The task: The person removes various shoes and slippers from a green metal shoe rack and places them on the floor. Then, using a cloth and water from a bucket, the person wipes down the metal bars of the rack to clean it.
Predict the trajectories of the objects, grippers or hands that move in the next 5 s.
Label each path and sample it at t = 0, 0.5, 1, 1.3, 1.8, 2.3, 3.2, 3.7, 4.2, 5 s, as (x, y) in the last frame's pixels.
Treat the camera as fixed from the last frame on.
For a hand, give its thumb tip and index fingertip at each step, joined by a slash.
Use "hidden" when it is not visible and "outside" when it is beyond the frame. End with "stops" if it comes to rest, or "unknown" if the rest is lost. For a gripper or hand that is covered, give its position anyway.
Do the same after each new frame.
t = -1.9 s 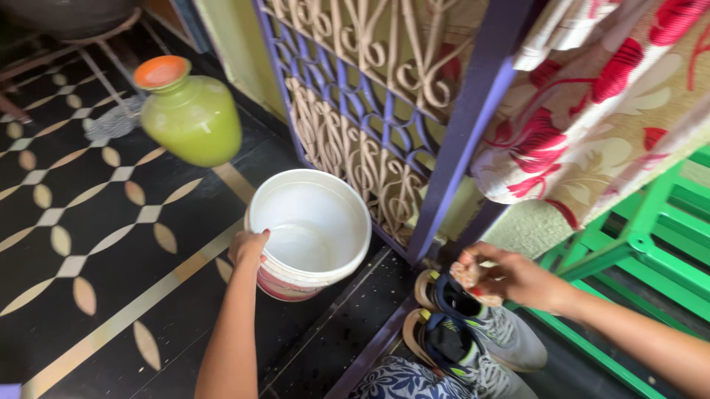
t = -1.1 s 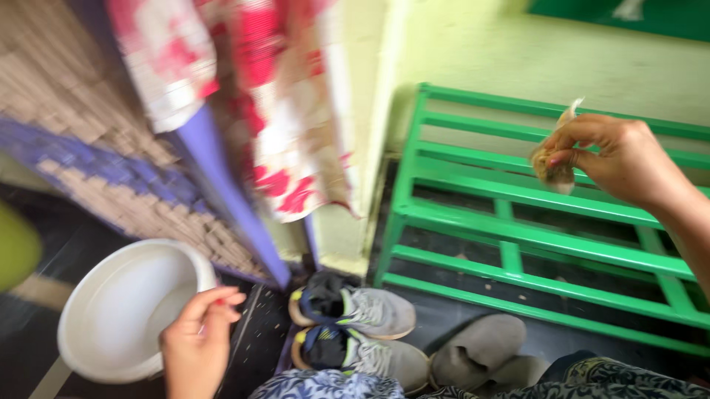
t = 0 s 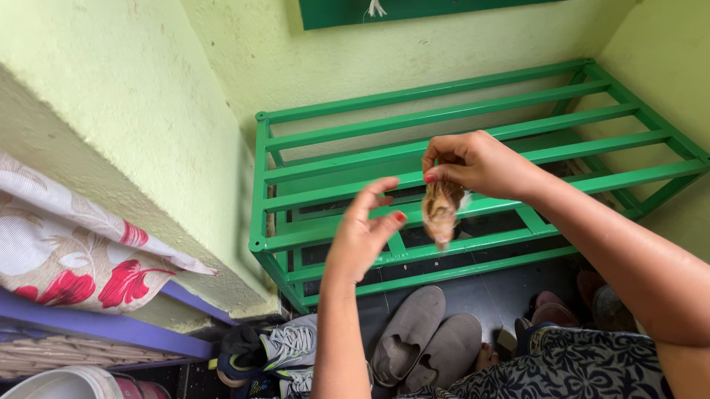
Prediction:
orange-striped cleaning cloth: (440, 211) (378, 214) (344, 226) (363, 236) (350, 231) (368, 246) (355, 244) (304, 252) (302, 251) (288, 247)
left hand: (402, 216)/(397, 187) (344, 215)/(341, 218) (333, 219)/(326, 218) (331, 227)/(314, 209) (307, 221)/(301, 215) (318, 224)/(314, 218) (396, 227)/(384, 226) (326, 220)/(316, 240) (327, 232)/(317, 229) (280, 229)/(273, 233)
right hand: (427, 176)/(429, 172) (407, 184)/(405, 170) (356, 241)/(352, 221) (379, 205)/(381, 201) (371, 227)/(367, 226) (388, 224)/(389, 234) (396, 186)/(393, 181) (396, 193)/(392, 187) stops

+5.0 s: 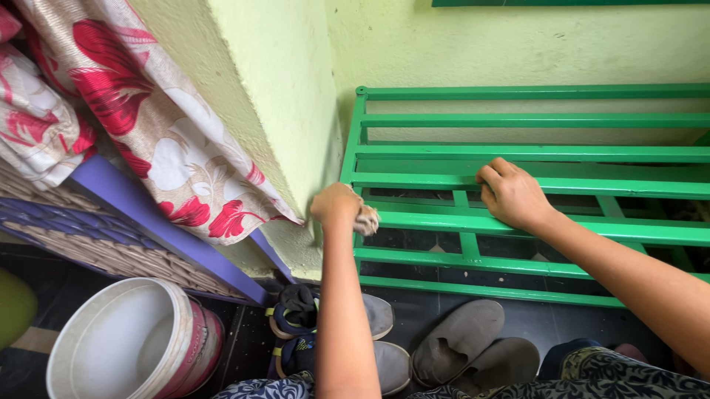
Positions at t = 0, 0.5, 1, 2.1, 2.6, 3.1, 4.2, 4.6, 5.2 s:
orange-striped cleaning cloth: (356, 217) (356, 210) (383, 223) (420, 218) (460, 203) (431, 227) (424, 226) (436, 215) (455, 216)
left hand: (353, 198)/(345, 201) (351, 202)/(332, 190) (416, 214)/(403, 199) (403, 235)/(411, 225) (434, 233)/(439, 226) (409, 220)/(403, 209) (369, 226)/(356, 202) (384, 222)/(361, 192) (383, 228)/(372, 200)
right hand: (486, 188)/(482, 179) (485, 190)/(481, 180) (483, 191)/(480, 179) (430, 178)/(428, 185) (462, 161)/(466, 154) (461, 201)/(450, 203) (487, 167)/(486, 158) (513, 171)/(502, 162) (530, 161)/(518, 152)

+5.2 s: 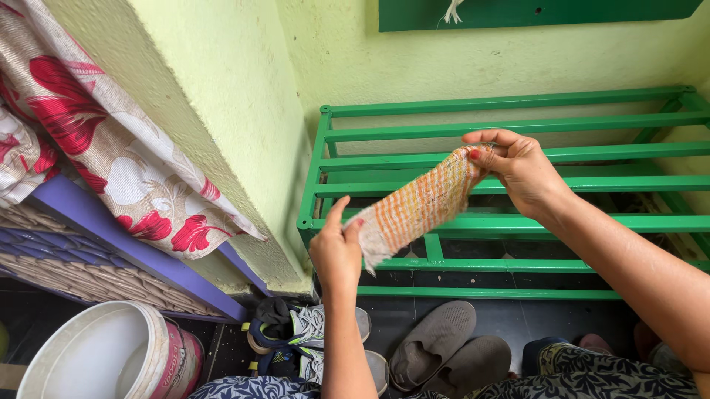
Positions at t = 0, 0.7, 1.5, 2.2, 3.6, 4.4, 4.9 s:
orange-striped cleaning cloth: (417, 206) (411, 214) (423, 224) (410, 168) (409, 223) (346, 220) (363, 226)
left hand: (355, 223)/(343, 199) (343, 217)/(336, 214) (433, 232)/(420, 212) (383, 193)/(385, 188) (431, 224)/(422, 211) (369, 211)/(365, 211) (376, 210)/(369, 216)
right hand: (474, 151)/(465, 145) (485, 168)/(486, 163) (444, 224)/(414, 214) (456, 176)/(448, 162) (420, 280)/(439, 261) (452, 383)/(429, 380) (430, 180)/(439, 179)

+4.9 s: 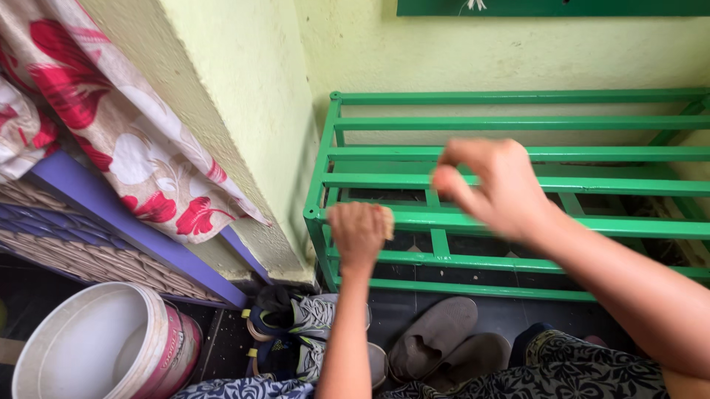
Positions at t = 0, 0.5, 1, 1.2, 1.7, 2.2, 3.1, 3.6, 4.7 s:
orange-striped cleaning cloth: (366, 221) (358, 223) (352, 222) (347, 220) (341, 219) (338, 220) (339, 216) (344, 213) (321, 205)
left hand: (380, 205)/(372, 211) (368, 200)/(356, 223) (370, 217)/(360, 212) (355, 201)/(347, 213) (356, 216)/(347, 208) (373, 218)/(350, 207) (321, 212)/(327, 208) (334, 202)/(333, 202) (327, 202)/(326, 204)
right hand: (441, 179)/(451, 178) (438, 201)/(447, 196) (443, 196)/(448, 192) stops

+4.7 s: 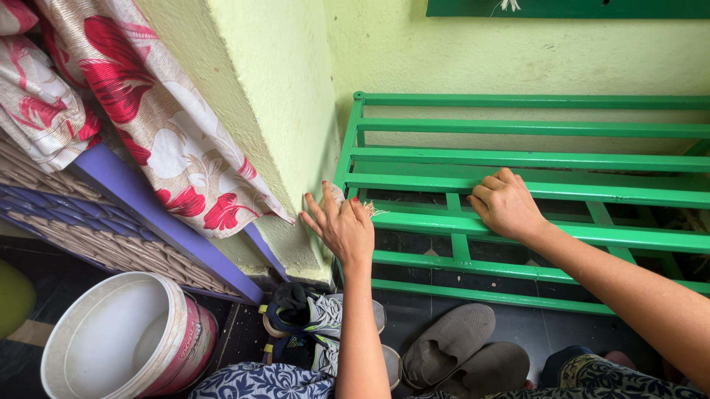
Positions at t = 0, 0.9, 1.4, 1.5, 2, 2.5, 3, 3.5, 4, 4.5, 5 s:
orange-striped cleaning cloth: (346, 204) (409, 223) (398, 222) (397, 222) (357, 216) (374, 218) (429, 228) (424, 225) (454, 227) (462, 230) (437, 229)
left hand: (353, 202)/(351, 203) (418, 213)/(412, 199) (308, 221)/(301, 207) (310, 223)/(302, 209) (319, 222)/(313, 210) (325, 214)/(325, 207) (364, 208)/(364, 200) (372, 224)/(369, 229) (440, 236)/(420, 228) (396, 227)/(381, 212) (325, 222)/(315, 212)
right hand: (471, 200)/(477, 197) (465, 191)/(466, 184) (390, 235)/(387, 206) (398, 235)/(384, 206) (344, 231)/(351, 214) (369, 239)/(354, 210) (428, 265)/(401, 235) (409, 242)/(418, 200) (455, 239)/(457, 200) (450, 250)/(453, 206) (413, 239)/(411, 206)

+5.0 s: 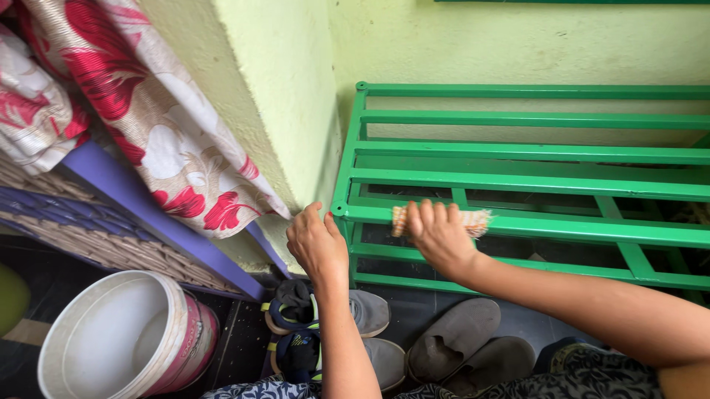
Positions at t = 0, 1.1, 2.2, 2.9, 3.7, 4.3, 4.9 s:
orange-striped cleaning cloth: (442, 222) (404, 217) (529, 227) (567, 233) outside outside (580, 135)
left hand: (327, 214)/(317, 204) (362, 214)/(353, 203) (443, 255)/(433, 194) (509, 268)/(515, 207) (486, 251)/(526, 216) (501, 251)/(541, 215) (501, 257)/(555, 225)
right hand: (417, 232)/(415, 199) (399, 241)/(379, 210) (507, 246)/(504, 209) (535, 242)/(537, 211) outside (644, 249)/(665, 226) (594, 135)/(582, 141)

